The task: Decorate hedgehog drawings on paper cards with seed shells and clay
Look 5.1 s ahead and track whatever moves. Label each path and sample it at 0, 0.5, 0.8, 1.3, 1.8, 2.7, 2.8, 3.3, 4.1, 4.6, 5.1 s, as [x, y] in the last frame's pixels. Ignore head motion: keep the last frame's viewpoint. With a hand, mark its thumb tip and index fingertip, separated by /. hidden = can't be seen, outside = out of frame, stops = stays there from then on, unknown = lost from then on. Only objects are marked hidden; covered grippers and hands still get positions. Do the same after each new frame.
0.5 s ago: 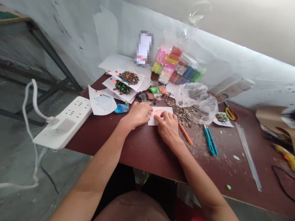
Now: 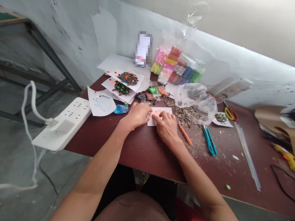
right hand: [157, 120]/[152, 115] [160, 119]/[156, 116] [159, 119]/[154, 116] [156, 122]/[150, 116] [153, 120]/[149, 118] [157, 120]/[150, 115] [155, 120]/[148, 115] [153, 120]/[146, 116] [157, 119]/[150, 114] stops

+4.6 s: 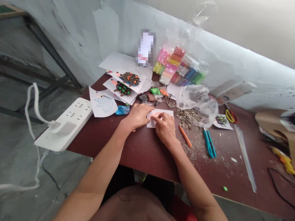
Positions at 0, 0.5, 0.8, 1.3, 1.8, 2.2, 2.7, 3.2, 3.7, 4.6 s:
right hand: [157, 120]/[151, 117] [155, 118]/[150, 116] [159, 119]/[153, 115] [158, 120]/[152, 115] [154, 117]/[152, 116] [153, 114]/[152, 117] [158, 118]/[157, 120] [157, 122]/[156, 127] [160, 115]/[161, 113] [160, 116]/[156, 114]

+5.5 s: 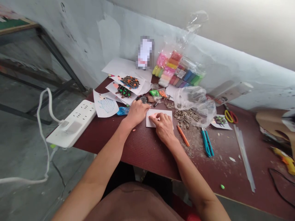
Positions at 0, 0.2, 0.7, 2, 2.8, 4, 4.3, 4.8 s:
right hand: [155, 120]/[148, 116] [154, 120]/[149, 117] [154, 120]/[148, 117] [157, 121]/[150, 118] [157, 121]/[150, 117] [151, 125]/[153, 129] [151, 126]/[152, 129] [151, 128]/[151, 129]

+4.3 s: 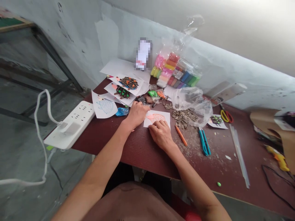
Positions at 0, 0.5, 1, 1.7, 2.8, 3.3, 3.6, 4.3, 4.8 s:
right hand: [150, 127]/[150, 129] [150, 128]/[149, 130] [154, 125]/[152, 122] [152, 122]/[151, 120] [151, 121]/[150, 117] stops

